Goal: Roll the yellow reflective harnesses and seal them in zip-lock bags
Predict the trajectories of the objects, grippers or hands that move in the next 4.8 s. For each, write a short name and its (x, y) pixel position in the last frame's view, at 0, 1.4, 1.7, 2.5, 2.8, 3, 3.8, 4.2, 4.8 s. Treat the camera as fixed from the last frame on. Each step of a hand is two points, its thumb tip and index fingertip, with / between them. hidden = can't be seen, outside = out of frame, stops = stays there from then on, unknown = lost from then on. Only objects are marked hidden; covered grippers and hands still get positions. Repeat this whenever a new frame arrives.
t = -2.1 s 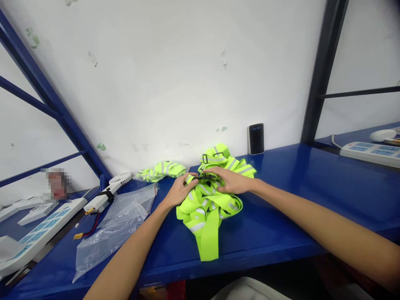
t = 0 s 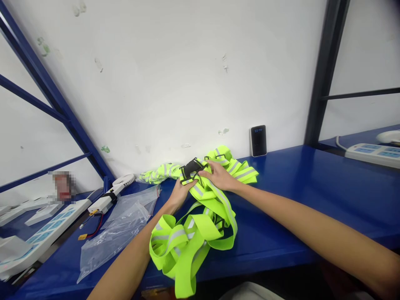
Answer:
yellow reflective harness: (193, 225) (193, 218) (192, 219) (199, 189) (206, 188) (212, 178) (203, 190) (183, 185) (194, 192)
left hand: (197, 180)/(196, 173) (195, 176)/(190, 165) (195, 177)/(191, 170) (191, 175)/(211, 185) (211, 208)/(219, 202) (207, 207)/(208, 212) (210, 194)/(211, 168) (203, 189)/(199, 180) (206, 198)/(201, 188)
right hand: (198, 173)/(197, 168) (202, 172)/(201, 164) (204, 170)/(195, 172) (212, 164)/(208, 149) (222, 161)/(214, 148) (226, 158)/(222, 144) (210, 190)/(198, 177) (209, 185)/(204, 177) (212, 184)/(205, 173)

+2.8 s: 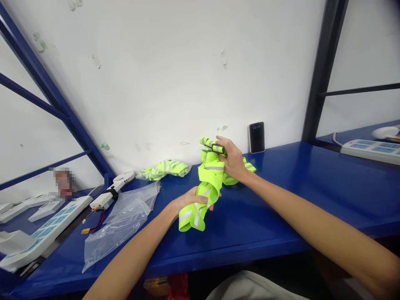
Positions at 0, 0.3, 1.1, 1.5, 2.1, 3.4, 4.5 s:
yellow reflective harness: (205, 183) (210, 173) (202, 185) (183, 181) (194, 187) (198, 171) (201, 166)
left hand: (210, 202)/(218, 196) (205, 201)/(206, 205) (208, 189)/(210, 164) (202, 184)/(198, 176) (205, 193)/(200, 184) (205, 179)/(205, 175) (208, 175)/(206, 178)
right hand: (221, 157)/(213, 144) (224, 154)/(221, 140) (209, 185)/(197, 173) (208, 181)/(203, 173) (211, 179)/(204, 169) (206, 170)/(205, 156) (218, 169)/(201, 164)

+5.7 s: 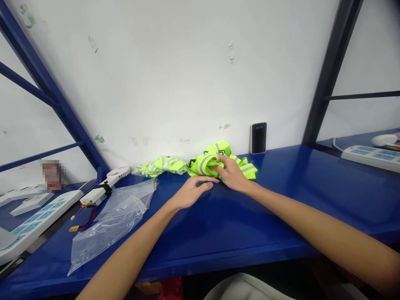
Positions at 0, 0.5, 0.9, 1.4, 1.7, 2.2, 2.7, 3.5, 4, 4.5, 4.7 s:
yellow reflective harness: (206, 164) (204, 180) (207, 184) (204, 172) (203, 173) (204, 175) (209, 174) (212, 168) (211, 171) (210, 178) (210, 177)
clear zip-lock bag: (136, 193) (136, 193) (136, 193) (136, 193) (136, 193) (136, 193) (136, 193) (164, 189) (182, 178) (190, 180) (191, 177)
left hand: (212, 184)/(217, 185) (207, 185)/(206, 166) (203, 177)/(206, 179) (195, 165)/(196, 175) (198, 165)/(197, 163) (194, 166)/(197, 166) (169, 183)/(174, 171) (185, 194)/(182, 173) (202, 186)/(196, 164) (211, 192)/(209, 168) (210, 189)/(208, 163)
right hand: (213, 163)/(209, 164) (206, 180)/(205, 171) (205, 187)/(203, 175) (203, 172)/(201, 164) (199, 178)/(198, 160) (203, 184)/(201, 173) (208, 175)/(209, 166) (212, 165)/(215, 158) (211, 165)/(215, 161) (209, 174)/(210, 168) (212, 169)/(205, 164)

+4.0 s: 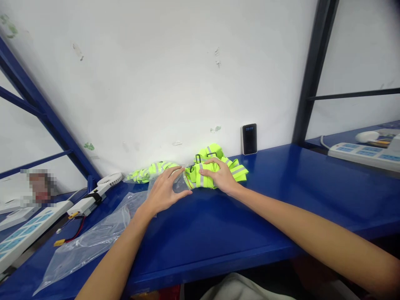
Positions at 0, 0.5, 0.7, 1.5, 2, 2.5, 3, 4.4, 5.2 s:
yellow reflective harness: (201, 176) (200, 183) (200, 182) (188, 184) (181, 190) (181, 200) (182, 199) (182, 194) (182, 193)
clear zip-lock bag: (169, 185) (175, 188) (176, 184) (182, 185) (184, 189) (183, 198) (185, 197) (186, 193) (186, 192)
left hand: (192, 192)/(187, 169) (202, 197)/(198, 173) (200, 195)/(197, 168) (201, 194)/(204, 172) (202, 198)/(206, 176) (194, 166)/(197, 164) (195, 172)/(192, 181) (197, 172)/(197, 173) (197, 173)/(197, 173)
right hand: (200, 170)/(205, 165) (199, 179)/(200, 173) (201, 174)/(195, 169) (198, 184)/(197, 177) (204, 191)/(200, 192) (199, 207)/(187, 187) (199, 177)/(200, 183) (198, 178)/(197, 180) (198, 178)/(198, 181)

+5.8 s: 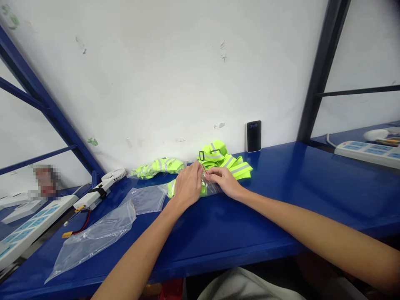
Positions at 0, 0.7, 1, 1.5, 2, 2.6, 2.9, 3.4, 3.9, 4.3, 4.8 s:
yellow reflective harness: (186, 188) (187, 188) (188, 190) (188, 191) (187, 193) (189, 189) (190, 189) (191, 194) (191, 193) (158, 154) (154, 129)
clear zip-lock bag: (193, 187) (191, 185) (190, 187) (190, 188) (187, 190) (187, 186) (185, 186) (184, 191) (184, 191) (152, 151) (152, 126)
left hand: (202, 170)/(203, 173) (202, 169)/(202, 169) (198, 168)/(199, 172) (198, 168)/(197, 169) (203, 172)/(202, 162) (199, 170)/(196, 158) (196, 166)/(199, 166) (195, 166)/(200, 173) (192, 161)/(199, 169) (230, 222)/(228, 215) (210, 189)/(207, 191)
right hand: (205, 176)/(205, 180) (204, 175)/(203, 179) (202, 177)/(199, 176) (202, 174)/(201, 176) (205, 175)/(202, 177) (208, 173)/(206, 176) (208, 172)/(207, 176) (202, 174)/(214, 182) (205, 175)/(211, 182) (179, 135)/(181, 144) (176, 119)/(174, 117)

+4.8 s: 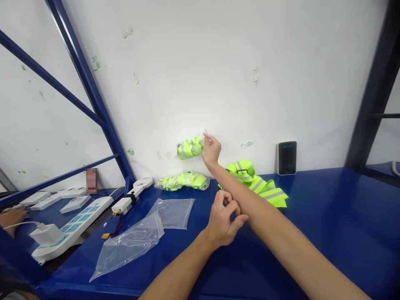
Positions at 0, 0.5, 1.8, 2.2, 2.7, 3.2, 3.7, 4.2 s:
yellow reflective harness: (191, 148) (201, 165) (201, 170) stops
clear zip-lock bag: (192, 148) (204, 162) (207, 168) stops
yellow reflective harness: (241, 170) (241, 170) (237, 169) (258, 132) (239, 182) (238, 185) (229, 192) (237, 209)
left hand: (246, 217)/(240, 217) (211, 189)/(212, 182) (239, 190)/(229, 174) (233, 185)/(224, 171) (226, 184)/(221, 181) (212, 174)/(216, 173) (214, 175)/(207, 166) (226, 180)/(225, 172)
right hand: (208, 138)/(204, 134) (209, 164)/(210, 161) (245, 176)/(238, 162) (266, 129)/(266, 124) (251, 170)/(245, 170) (258, 193)/(243, 170) (264, 174)/(255, 173) (248, 196)/(237, 182)

